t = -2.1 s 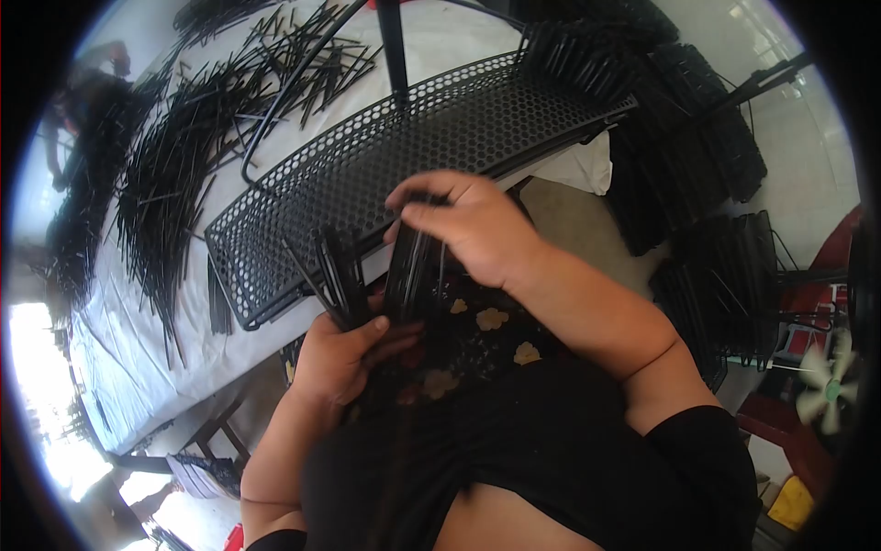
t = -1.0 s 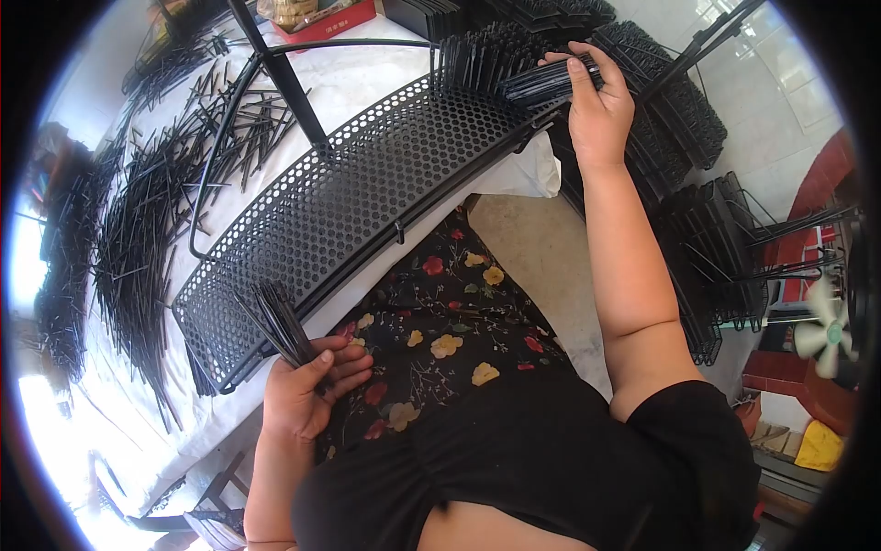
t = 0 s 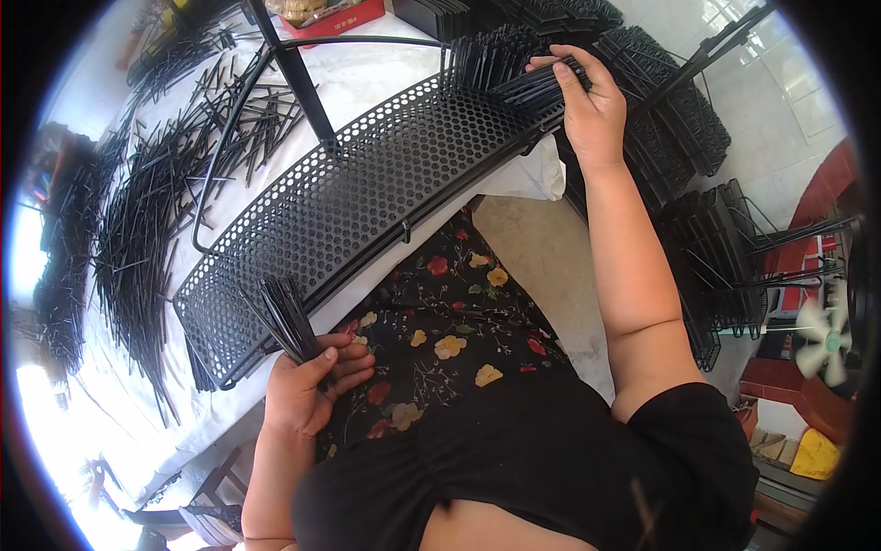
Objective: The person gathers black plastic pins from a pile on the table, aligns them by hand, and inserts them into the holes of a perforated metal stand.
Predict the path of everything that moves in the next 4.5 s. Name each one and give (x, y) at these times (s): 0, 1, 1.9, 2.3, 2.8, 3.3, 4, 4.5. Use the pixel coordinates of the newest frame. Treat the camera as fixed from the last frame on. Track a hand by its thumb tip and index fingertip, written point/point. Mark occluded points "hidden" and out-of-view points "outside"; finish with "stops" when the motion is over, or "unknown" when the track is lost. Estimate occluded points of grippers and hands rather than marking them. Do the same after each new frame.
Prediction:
bunch of black plastic pins: (542, 84) (531, 75) (502, 71) (505, 75) (501, 76) (512, 74) (522, 75) hidden
bundle of black plastic pins: (292, 325) (292, 324) (293, 325) (294, 321) (292, 321) (293, 321) (293, 320) (303, 310)
left hand: (331, 348)/(344, 338) (331, 347)/(347, 338) (329, 346)/(342, 337) (330, 345)/(342, 334) (330, 345)/(343, 336) (329, 345)/(342, 336) (323, 338)/(344, 333) (335, 324)/(352, 316)
right hand: (557, 64)/(550, 50) (543, 54)/(540, 41) (504, 35)/(498, 20) (503, 45)/(493, 35) (495, 42)/(484, 32) (519, 42)/(512, 25) (551, 53)/(551, 44) (343, 294)/(344, 298)

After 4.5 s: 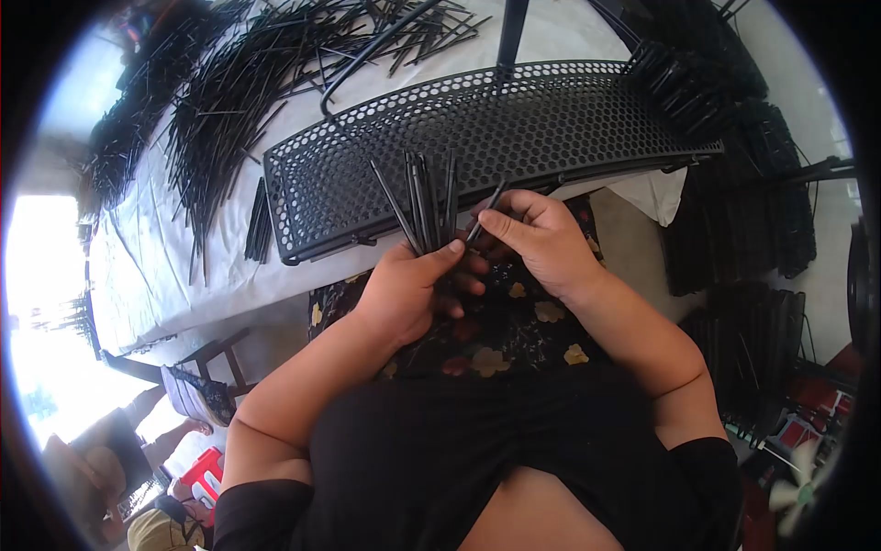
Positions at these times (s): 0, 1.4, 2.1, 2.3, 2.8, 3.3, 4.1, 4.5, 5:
bundle of black plastic pins: (427, 214) (437, 223) (445, 226) (444, 224) (447, 229) (414, 214) (413, 208) (411, 204) (434, 215)
bunch of black plastic pins: hidden hidden hidden hidden (489, 223) (688, 97) (673, 84) (663, 72) hidden
left hand: (455, 241)/(472, 242) (455, 263)/(463, 256) (459, 262)/(473, 250) (455, 254)/(470, 247) (466, 271)/(478, 267) (441, 251)/(456, 247) (436, 242)/(450, 240) (430, 232)/(444, 234) (454, 241)/(470, 239)
right hand: (483, 215)/(475, 220) (464, 231)/(471, 228) (476, 225)/(468, 216) (469, 216)/(460, 212) (489, 193)/(479, 164) (708, 95)/(708, 83) (680, 64)/(680, 56) (669, 36)/(667, 28) (507, 204)/(516, 222)

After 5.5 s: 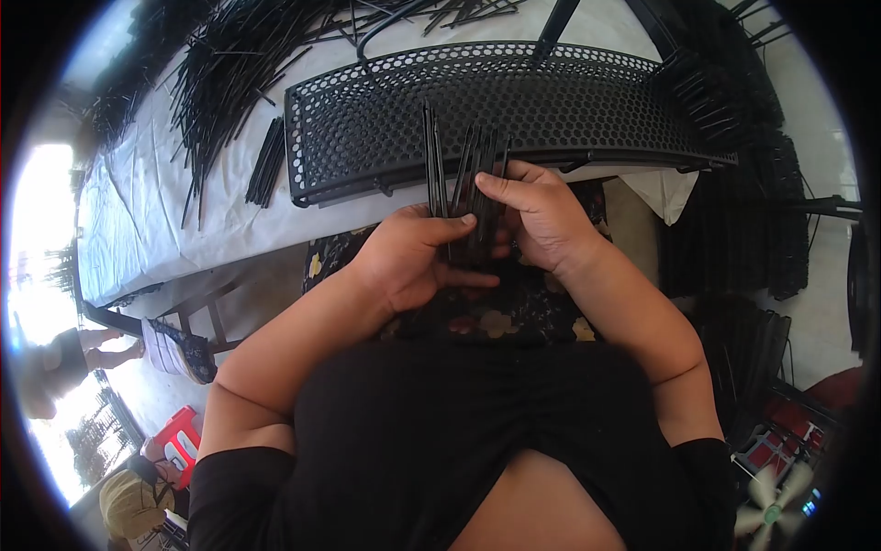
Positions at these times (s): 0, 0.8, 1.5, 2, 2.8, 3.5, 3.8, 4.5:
bundle of black plastic pins: (457, 186) (465, 181) (470, 175) (453, 180) (452, 160) (459, 163) (457, 164) hidden
bunch of black plastic pins: hidden (493, 192) (501, 204) (491, 211) (727, 109) stops
left hand: (468, 212)/(491, 212) (478, 230)/(494, 229) (474, 224)/(490, 222) (474, 228)/(484, 228) (454, 201)/(470, 204) (462, 206)/(471, 201) (461, 206)/(470, 199) unknown
right hand: (483, 175)/(470, 176) (483, 171)/(480, 138) (487, 172)/(476, 156) (480, 182)/(465, 157) (753, 111)/(753, 99) (743, 110)/(745, 99) (745, 110)/(744, 96) (752, 117)/(752, 103)

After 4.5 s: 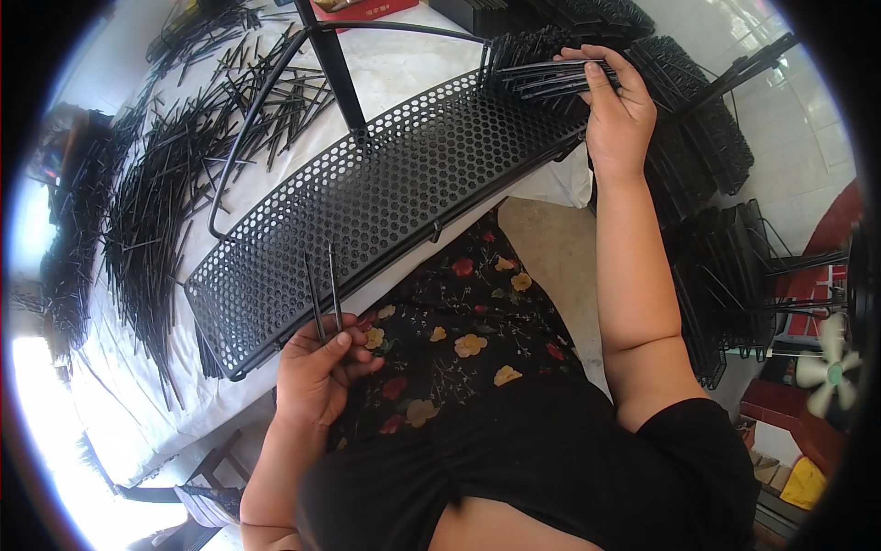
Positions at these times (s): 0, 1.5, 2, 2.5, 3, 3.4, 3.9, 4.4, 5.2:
bundle of black plastic pins: hidden hidden (328, 296) (331, 295) (330, 295) (330, 295) (334, 296) (335, 297) (362, 285)
bunch of black plastic pins: (553, 80) (533, 85) (538, 82) (541, 81) (539, 83) (516, 75) (491, 65) (491, 68) hidden
right hand: (589, 64)/(582, 48) (551, 72)/(537, 60) (564, 68)/(552, 56) (570, 66)/(558, 52) (568, 63)/(560, 47) (529, 54)/(522, 43) (496, 37)/(490, 23) (506, 34)/(507, 30) (417, 194)/(407, 145)

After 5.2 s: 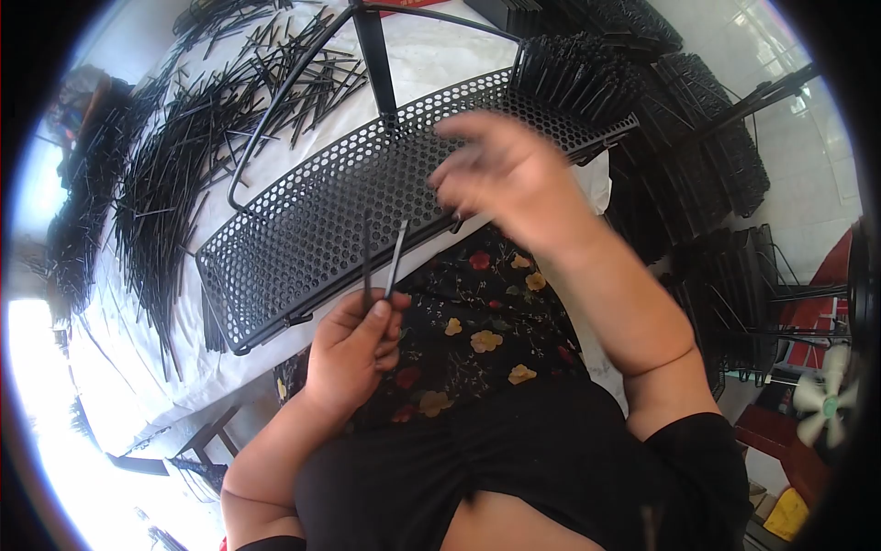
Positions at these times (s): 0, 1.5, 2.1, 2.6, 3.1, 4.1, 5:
small bundle of black plastic pins: (212, 322) (212, 322) (212, 322) (214, 311) (216, 303) (363, 282) (350, 299)
left hand: (379, 301)/(397, 299) (432, 316)/(437, 293) (428, 325)/(427, 299) (179, 296)/(165, 296) (221, 307)/(214, 300) (359, 344)/(369, 325) (362, 336)/(376, 307)
right hand: (448, 181)/(442, 132) (608, 101)/(651, 66) (588, 84)/(586, 58) (505, 125)/(504, 111) (513, 122)/(510, 108) (417, 176)/(373, 171) (359, 288)/(355, 289)

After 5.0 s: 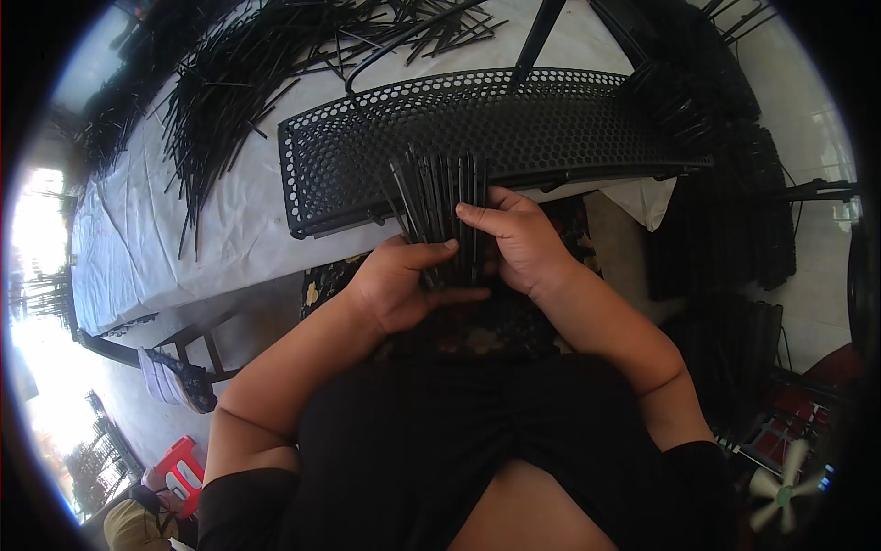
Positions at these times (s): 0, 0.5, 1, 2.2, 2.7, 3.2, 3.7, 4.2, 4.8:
small bundle of black plastic pins: (440, 214) (434, 218) (431, 220) (409, 223) (393, 218) (399, 216) (423, 216) stops
bunch of black plastic pins: hidden hidden hidden (480, 241) (486, 250) (495, 251) (736, 170) (727, 165) (720, 164)
left hand: (453, 247)/(469, 227) (445, 254)/(459, 230) (436, 252)/(461, 234) (455, 272)/(463, 262) (438, 258)/(438, 244) (456, 258)/(450, 244) (463, 260)/(467, 257) unknown
right hand: (464, 202)/(454, 203) (459, 214)/(448, 208) (454, 209)/(444, 208) (476, 205)/(466, 184) (496, 219)/(481, 188) (515, 218)/(506, 196) (757, 180)/(759, 170) (745, 165)/(748, 156) (741, 162)/(740, 151)

